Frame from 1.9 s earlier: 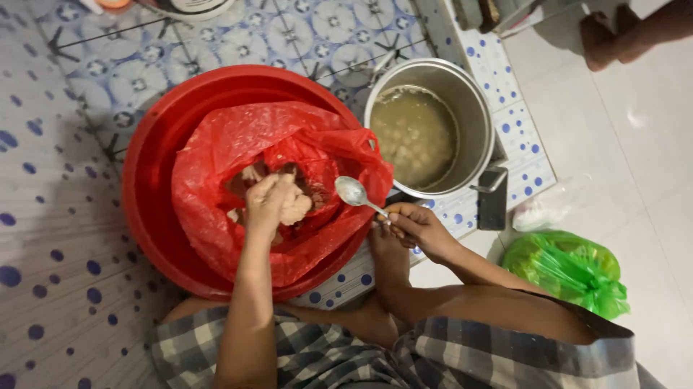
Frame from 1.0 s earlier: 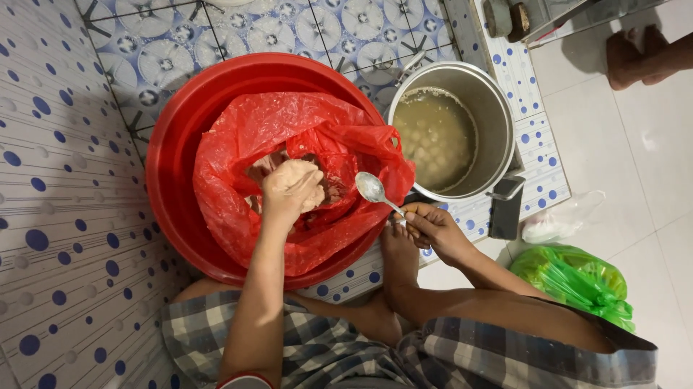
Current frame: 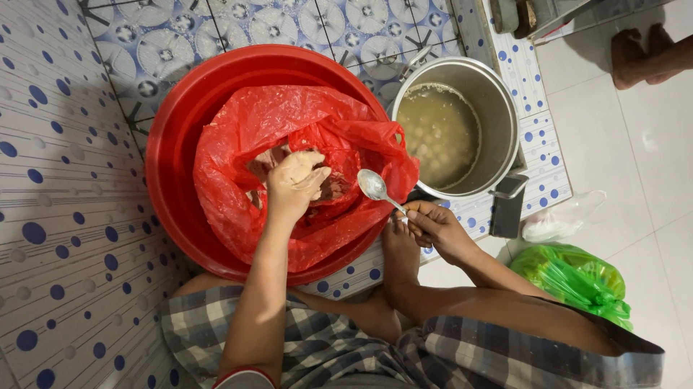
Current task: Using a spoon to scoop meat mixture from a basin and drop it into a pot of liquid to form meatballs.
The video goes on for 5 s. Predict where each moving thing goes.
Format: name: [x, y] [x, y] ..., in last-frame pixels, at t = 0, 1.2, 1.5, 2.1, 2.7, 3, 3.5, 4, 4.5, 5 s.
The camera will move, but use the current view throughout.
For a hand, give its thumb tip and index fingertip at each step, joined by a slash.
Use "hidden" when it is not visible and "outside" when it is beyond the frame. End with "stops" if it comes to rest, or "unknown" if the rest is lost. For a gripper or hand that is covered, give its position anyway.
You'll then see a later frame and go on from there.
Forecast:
metal spoon: [384, 197] [383, 197] [382, 197] [382, 199] [381, 198] [381, 199] [382, 187] [340, 167] [334, 181] [387, 156]
lump of pale meat paste: [303, 173] [299, 170] [296, 170] [296, 177] [299, 173] [300, 180] [305, 176] [310, 192] [307, 197] [301, 177]
small pale meatball: hidden hidden hidden hidden hidden hidden hidden [304, 175] [307, 177] [369, 143]
left hand: [326, 168]/[319, 157] [324, 163]/[314, 167] [329, 170]/[305, 170] [322, 168]/[309, 174] [327, 163]/[317, 154] [325, 173]/[312, 173] [327, 166]/[324, 165] [335, 177]/[325, 179] [318, 181]/[315, 181] [318, 177]/[314, 180]
right hand: [411, 212]/[402, 210] [411, 212]/[402, 210] [410, 212]/[401, 211] [409, 213]/[400, 212] [409, 214]/[399, 212] [408, 213]/[399, 212] [411, 204]/[401, 205] [375, 188]/[365, 176] [364, 199]/[353, 191] [413, 170]/[417, 185]

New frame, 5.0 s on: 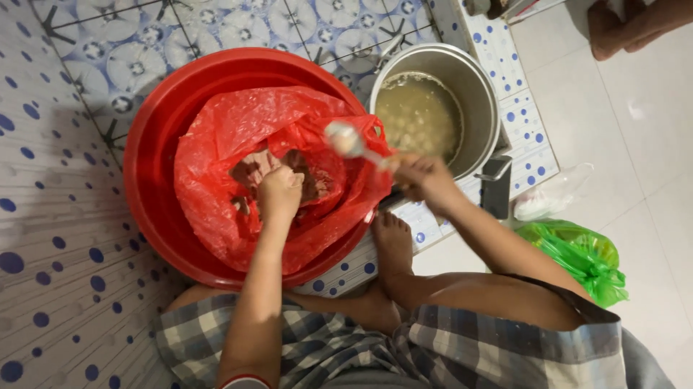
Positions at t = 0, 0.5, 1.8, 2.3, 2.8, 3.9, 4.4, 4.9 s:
metal spoon: [363, 151] [426, 126] [344, 197] hidden hidden [395, 147] [393, 150] [392, 152]
lump of pale meat paste: [281, 179] [280, 179] [304, 178] [288, 180] [286, 180] [283, 181] [281, 177] [279, 185]
left hand: [299, 178]/[295, 181] [298, 176]/[296, 179] [331, 182]/[326, 179] [290, 168]/[283, 170] [267, 181]/[285, 182] [311, 177]/[301, 170] [301, 175]/[296, 177] [307, 178]/[295, 183]
right hand: [390, 163]/[396, 178] [437, 140]/[431, 134] [360, 201]/[351, 202] [582, 98]/[580, 98] unknown

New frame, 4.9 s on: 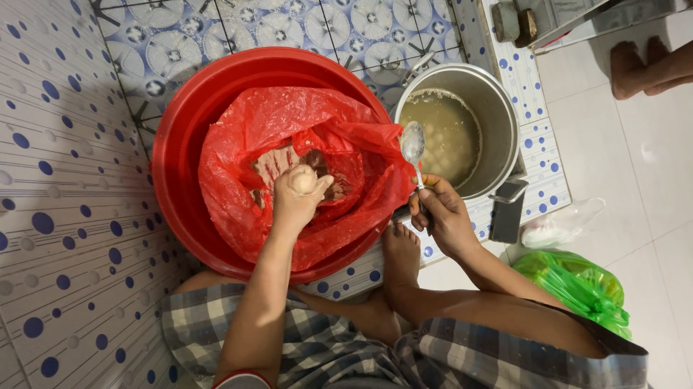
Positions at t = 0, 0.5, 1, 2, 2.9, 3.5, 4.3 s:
metal spoon: [416, 163] [406, 168] [399, 171] [348, 183] [447, 140] [433, 152] hidden
lump of pale meat paste: [303, 183] [310, 178] [305, 185] [316, 198] [303, 184] [299, 182] [284, 187]
small pale meatball: hidden hidden [308, 178] [318, 186] [435, 128] hidden hidden
left hand: [330, 179]/[318, 183] [333, 175]/[326, 172] [337, 181]/[318, 190] [341, 188]/[335, 196] [321, 189]/[319, 188] [313, 187]/[303, 185] [296, 189]/[297, 181]
right hand: [424, 191]/[416, 176] [419, 195]/[409, 180] [413, 196]/[402, 185] [373, 201]/[366, 190] [455, 157]/[451, 153] [449, 166]/[442, 159] [472, 175]/[471, 177]

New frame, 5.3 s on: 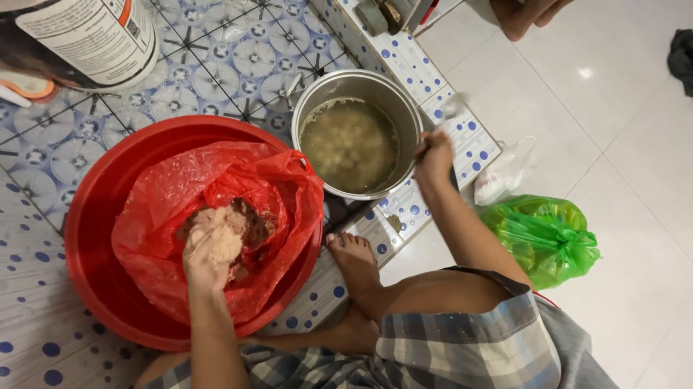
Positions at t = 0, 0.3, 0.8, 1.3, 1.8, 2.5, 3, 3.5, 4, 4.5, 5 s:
metal spoon: [444, 119] [646, 114] [361, 130] [284, 176] [259, 212] [275, 205] [289, 207] [287, 205] [291, 206] stops
lump of pale meat paste: [219, 241] [220, 250] [236, 251] [231, 250] [231, 249] [234, 241] [224, 240] [220, 229] [228, 224] [228, 225] [222, 219]
left hand: [212, 231]/[206, 229] [211, 231]/[199, 227] [198, 225]/[210, 229] [231, 226]/[219, 234] [239, 226]/[225, 225] [238, 213]/[228, 213] [213, 214]/[221, 215] [239, 213]/[229, 216] [239, 209]/[240, 209] [254, 212]/[241, 218] [246, 203]/[233, 193]
right hand: [435, 133]/[432, 131] [608, 112]/[611, 107] [371, 155]/[366, 144] [310, 194]/[299, 187] [290, 222]/[278, 217] [303, 218]/[291, 213] [314, 221]/[303, 214] stops

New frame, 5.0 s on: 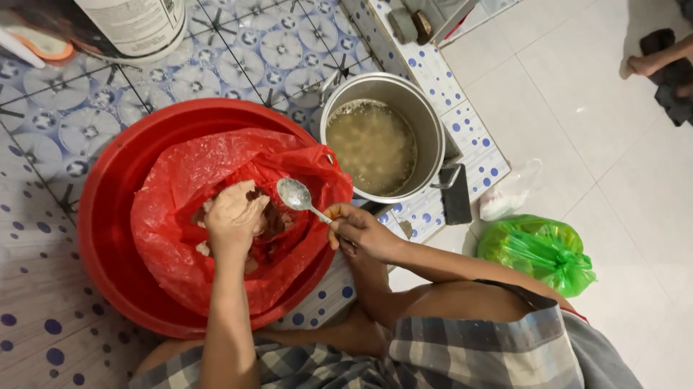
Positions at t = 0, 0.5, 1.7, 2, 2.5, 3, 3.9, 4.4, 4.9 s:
metal spoon: [311, 207] [308, 203] [289, 201] [281, 208] [287, 220] [343, 167] [397, 145] [384, 149] [359, 140]
lump of pale meat paste: [240, 211] [244, 212] [250, 215] [257, 225] [258, 230] [246, 218] [251, 219] [247, 222] [234, 217]
small pale meatball: hidden hidden hidden [255, 218] [262, 219] [326, 153] hidden hidden hidden
left hand: [266, 196]/[253, 186] [260, 201]/[259, 209] [277, 210]/[269, 206] [288, 212]/[277, 221] [272, 219]/[272, 220] [266, 216]/[262, 220] [271, 224]/[248, 208] [264, 224]/[255, 216] [221, 205]/[220, 201]
right hand: [335, 222]/[324, 216] [334, 223]/[323, 215] [321, 215]/[309, 205] [313, 218]/[303, 210] [311, 228]/[303, 224] [363, 177]/[357, 173] [409, 157]/[405, 153] [398, 159]/[393, 154] [377, 157]/[371, 150]

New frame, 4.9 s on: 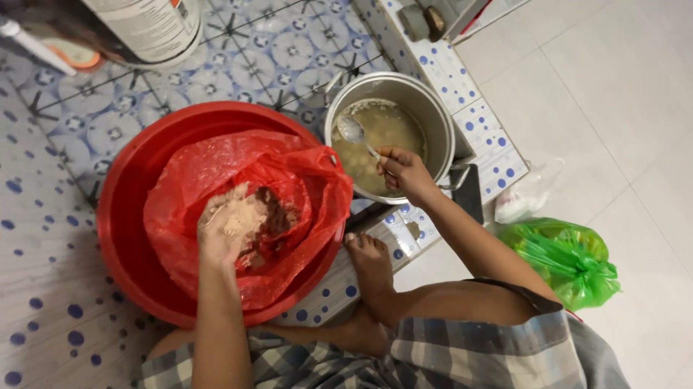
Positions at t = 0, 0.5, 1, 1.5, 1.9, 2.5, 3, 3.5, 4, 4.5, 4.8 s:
metal spoon: [364, 143] [320, 184] [315, 210] [318, 213] [317, 211] [316, 213] [314, 214] [315, 213] [316, 213] [321, 203] [318, 208]
lump of pale meat paste: [240, 216] [252, 231] [255, 225] [256, 226] [254, 221] [251, 218] stops
left hand: [228, 205]/[227, 201] [253, 205]/[243, 200] [231, 195]/[248, 199] [266, 209]/[254, 208] [248, 198]/[256, 205] [273, 205]/[259, 209] [269, 208]/[259, 200] [261, 201]/[263, 206] [269, 206]/[261, 213] [258, 200]/[256, 203] [269, 204]/[261, 202]
right hand: [382, 160]/[376, 153] [352, 198]/[342, 189] [344, 219]/[334, 214] [346, 223]/[335, 219] [347, 221]/[336, 215] [346, 223]/[334, 217] [344, 224]/[332, 219] [345, 223]/[333, 218] [345, 223]/[334, 217] stops

